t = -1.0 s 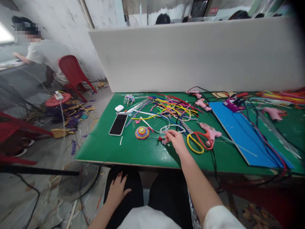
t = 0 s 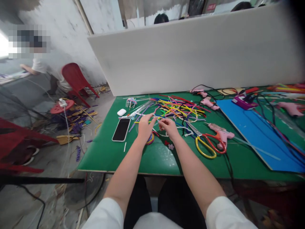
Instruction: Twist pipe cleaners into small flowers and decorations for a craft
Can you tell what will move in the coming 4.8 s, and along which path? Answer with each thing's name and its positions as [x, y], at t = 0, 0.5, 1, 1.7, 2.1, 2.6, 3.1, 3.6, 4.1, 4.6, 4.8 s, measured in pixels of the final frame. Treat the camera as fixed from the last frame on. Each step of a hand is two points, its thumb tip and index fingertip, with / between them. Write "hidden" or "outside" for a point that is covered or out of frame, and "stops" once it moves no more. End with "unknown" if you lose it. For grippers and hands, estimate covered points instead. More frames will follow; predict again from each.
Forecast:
left hand: [155, 119]/[155, 116] [157, 124]/[152, 113] [159, 125]/[153, 113] [160, 126]/[156, 115] [158, 125]/[154, 114] [157, 125]/[153, 116] [156, 123]/[152, 115] [155, 123]/[155, 122] [158, 126]/[159, 122] [159, 125]/[160, 120] [157, 125]/[160, 119]

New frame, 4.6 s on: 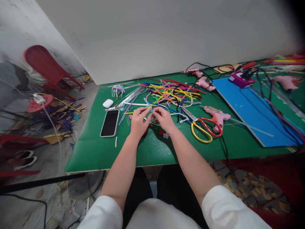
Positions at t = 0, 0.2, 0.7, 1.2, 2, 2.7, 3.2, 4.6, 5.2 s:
light blue pipe cleaner: [152, 111] [151, 112] [151, 117] [148, 118] [151, 113] [150, 112] [150, 114] [151, 114] [152, 112]
right hand: [152, 113]/[153, 113] [152, 113]/[153, 114] [152, 116]/[153, 117] [149, 118]/[150, 119] [152, 113]/[153, 114] [153, 112]/[152, 113] [152, 115]/[152, 115] [153, 113]/[153, 115] [156, 110]/[155, 112]

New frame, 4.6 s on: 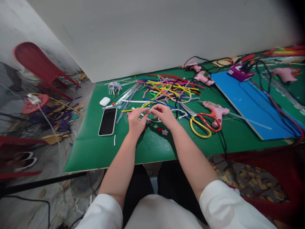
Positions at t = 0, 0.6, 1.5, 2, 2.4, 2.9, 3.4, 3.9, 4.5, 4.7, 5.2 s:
left hand: [150, 113]/[151, 110] [147, 111]/[146, 104] [149, 112]/[150, 111] [148, 111]/[148, 111] stops

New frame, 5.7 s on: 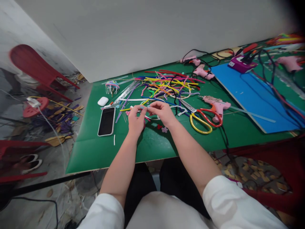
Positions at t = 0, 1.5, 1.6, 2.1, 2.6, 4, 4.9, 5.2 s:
left hand: [146, 108]/[146, 109] [145, 109]/[145, 108] [145, 108]/[145, 107] [146, 108]/[146, 107] [144, 107]/[144, 105] [146, 108]/[138, 103] [144, 108]/[143, 103] [145, 110]/[146, 107]

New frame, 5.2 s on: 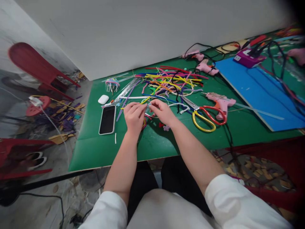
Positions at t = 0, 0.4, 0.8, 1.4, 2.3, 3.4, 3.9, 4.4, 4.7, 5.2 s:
left hand: [146, 108]/[148, 105] [146, 107]/[147, 106] [146, 107]/[141, 99] [146, 107]/[140, 100] [148, 110]/[143, 99] [147, 107]/[142, 103] [149, 108]/[142, 100] [149, 108]/[141, 100] [146, 105]/[141, 100] [149, 108]/[148, 103]

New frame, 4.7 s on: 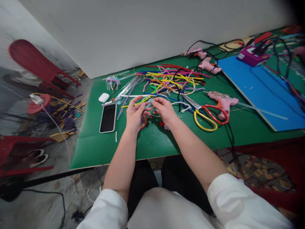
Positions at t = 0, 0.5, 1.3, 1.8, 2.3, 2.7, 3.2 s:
left hand: [146, 104]/[142, 98] [150, 107]/[148, 101] [147, 107]/[148, 104] [148, 105]/[147, 103] [149, 105]/[149, 101] [148, 105]/[148, 104] [153, 108]/[151, 100]

